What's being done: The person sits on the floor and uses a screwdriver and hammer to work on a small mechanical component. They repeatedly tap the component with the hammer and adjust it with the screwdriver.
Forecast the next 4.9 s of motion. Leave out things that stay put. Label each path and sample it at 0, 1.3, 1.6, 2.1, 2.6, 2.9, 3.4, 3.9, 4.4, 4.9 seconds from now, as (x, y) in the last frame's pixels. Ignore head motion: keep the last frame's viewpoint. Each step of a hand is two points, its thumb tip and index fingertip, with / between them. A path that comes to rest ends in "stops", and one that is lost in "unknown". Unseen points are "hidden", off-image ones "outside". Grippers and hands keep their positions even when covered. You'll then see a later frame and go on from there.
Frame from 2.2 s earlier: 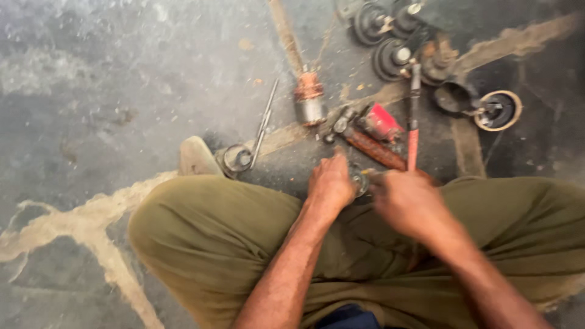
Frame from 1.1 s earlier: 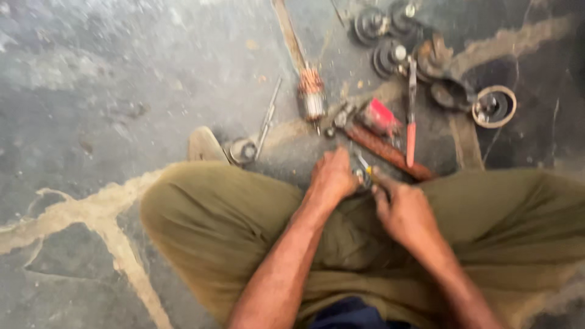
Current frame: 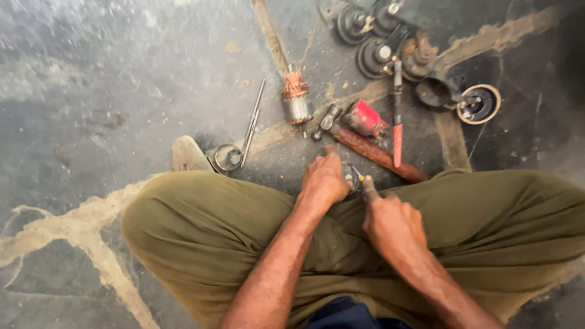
yellow and black screwdriver: (363, 179) (367, 172) (382, 188) (365, 182) (352, 189) (370, 178) (364, 171) (355, 174) (380, 188) (362, 174)
small round metal component: (350, 178) (349, 165) (343, 176) (345, 184) (340, 178) (349, 176) (346, 174) (345, 175) (350, 177) (346, 173)
right hand: (375, 207)/(370, 179) (371, 199)/(372, 171) (386, 204)/(384, 181) (370, 190)/(368, 178) (360, 201)/(357, 168) (373, 189)/(373, 166) (371, 180)/(369, 169) (371, 201)/(364, 173) (380, 200)/(380, 182) (371, 186)/(369, 180)

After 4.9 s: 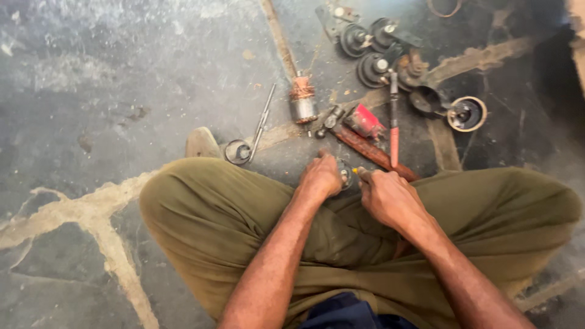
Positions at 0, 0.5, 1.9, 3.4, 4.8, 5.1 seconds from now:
left hand: (342, 178)/(317, 151) (338, 170)/(318, 147) (335, 169)/(327, 147) (341, 175)/(324, 154) (342, 176)/(328, 156) (341, 176)/(323, 153)
right hand: (364, 182)/(363, 177) (359, 204)/(361, 166) (361, 171)/(359, 165) (371, 178)/(368, 168) (374, 180)/(370, 169) (368, 178)/(372, 182)

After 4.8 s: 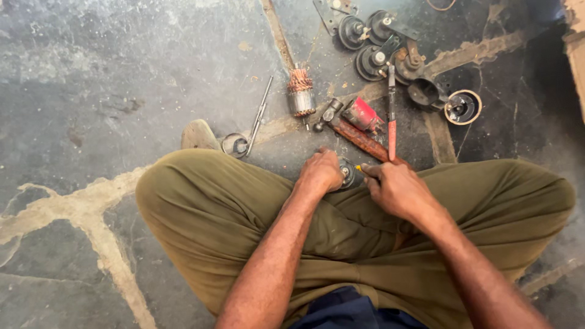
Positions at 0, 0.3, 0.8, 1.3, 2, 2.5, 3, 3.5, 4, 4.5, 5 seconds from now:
yellow and black screwdriver: (360, 168) (356, 166) (356, 171) (360, 168) (342, 164) (371, 153) (366, 161) (359, 150) (350, 171) (362, 162) (359, 161)
small round metal component: (345, 173) (344, 171) (341, 169) (340, 167) (329, 163) (336, 151) (341, 159) stops
left hand: (337, 174)/(322, 154) (336, 174)/(317, 151) (341, 172)/(313, 142) (338, 171)/(316, 145) (343, 163)/(322, 165) (334, 153)/(313, 135) (340, 166)/(324, 141) (338, 171)/(336, 148) (335, 166)/(331, 153) (328, 161)/(325, 143) (326, 162)/(330, 139)
right hand: (369, 178)/(365, 167) (363, 175)/(367, 180) (364, 196)/(366, 168) (367, 180)/(365, 168) (350, 180)/(350, 152) (370, 169)/(372, 150) (372, 168)/(369, 158) (363, 157)/(361, 149) (354, 184)/(355, 156) (370, 174)/(367, 162) (360, 167)/(358, 166)

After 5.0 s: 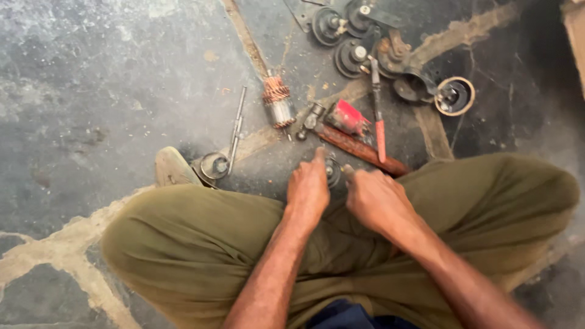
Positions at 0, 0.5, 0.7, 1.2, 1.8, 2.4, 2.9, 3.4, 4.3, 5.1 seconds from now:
yellow and black screwdriver: (355, 185) (354, 185) (353, 185) (353, 187) (358, 199) (363, 213) (378, 215) (356, 178) (380, 139) (423, 121)
small round metal component: (331, 170) (333, 168) (332, 174) (335, 178) (331, 172) (337, 183) (337, 183) (332, 177) (309, 151) (318, 143)
left hand: (319, 175)/(322, 150) (332, 172)/(323, 156) (332, 184)/(311, 147) (336, 187)/(309, 154) (322, 177)/(312, 153) (327, 183)/(320, 147) (339, 187)/(312, 152) (335, 176)/(308, 156) (300, 152)/(286, 130) (311, 140)/(282, 126)
right hand: (355, 181)/(353, 177) (345, 204)/(347, 170) (358, 188)/(358, 171) (357, 181)/(352, 171) (352, 181)/(352, 181) (355, 212)/(354, 190) (362, 195)/(358, 182) (357, 192)/(357, 188) (351, 140)/(360, 126) (347, 139)/(357, 110)

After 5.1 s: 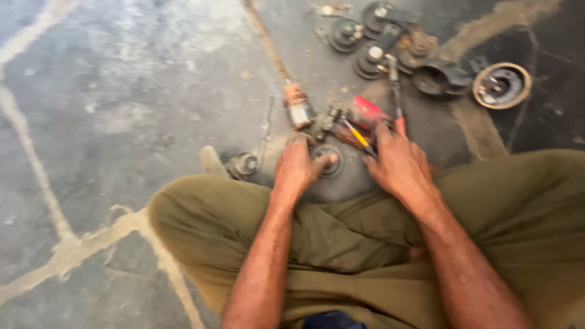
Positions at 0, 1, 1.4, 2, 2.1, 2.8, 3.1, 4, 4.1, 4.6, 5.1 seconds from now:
yellow and black screwdriver: (362, 140) (339, 164) stops
small round metal component: (327, 161) (317, 165) (317, 165) (318, 160) (318, 160) (315, 157) (316, 156) hidden hidden hidden hidden
long thin metal punch: (269, 114) (323, 129) (360, 135) (341, 149) (339, 150) (331, 153) (332, 151) (322, 147) (314, 141) (331, 148) (327, 149)
ball-peen hammer with wooden handle: (352, 137) (352, 137) (352, 137) (352, 137) (352, 137) (352, 137) (352, 137) (352, 137) (352, 137) (340, 152) (341, 154)
left hand: (330, 159)/(307, 145) (317, 132)/(311, 125) (331, 160)/(321, 134) (320, 169)/(308, 138) (317, 168)/(308, 140) (311, 158)/(313, 139) (315, 158)/(315, 137) (329, 161)/(326, 149) (327, 156)/(321, 151) (330, 159)/(328, 144) (331, 161)/(328, 144)
right hand: (366, 158)/(378, 130) (348, 144)/(357, 132) (364, 126)/(359, 132) (337, 144)/(340, 138) (332, 147)/(335, 139) (327, 157)/(328, 149) (328, 156)/(329, 147) (377, 122)/(401, 105) (379, 137)/(409, 114) (373, 145)/(373, 131) (366, 159)/(371, 120)

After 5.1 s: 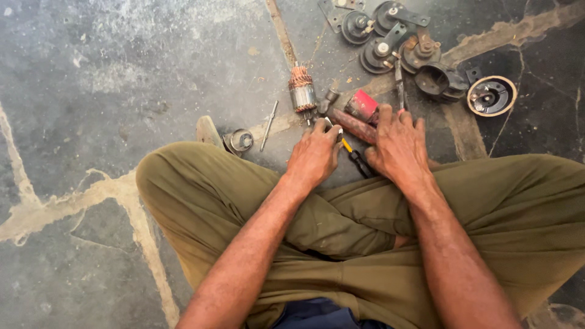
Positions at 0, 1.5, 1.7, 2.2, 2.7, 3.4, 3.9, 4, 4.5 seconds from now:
long thin metal punch: (338, 133) (347, 131) (348, 131) (351, 131) (350, 130) (349, 128) (343, 131) (343, 128) (360, 128)
ball-peen hammer with wooden handle: (361, 131) (397, 159) (361, 162) (343, 158) (316, 159) (329, 161) (331, 121) (338, 115) (397, 99)
right hand: (374, 148)/(383, 108) (416, 167)/(433, 131) (396, 178)/(421, 130) (386, 178)/(402, 125) (373, 169)/(384, 115) (374, 180)/(387, 128) (338, 131)/(358, 115) (342, 127)/(360, 113) (384, 100)/(402, 91)

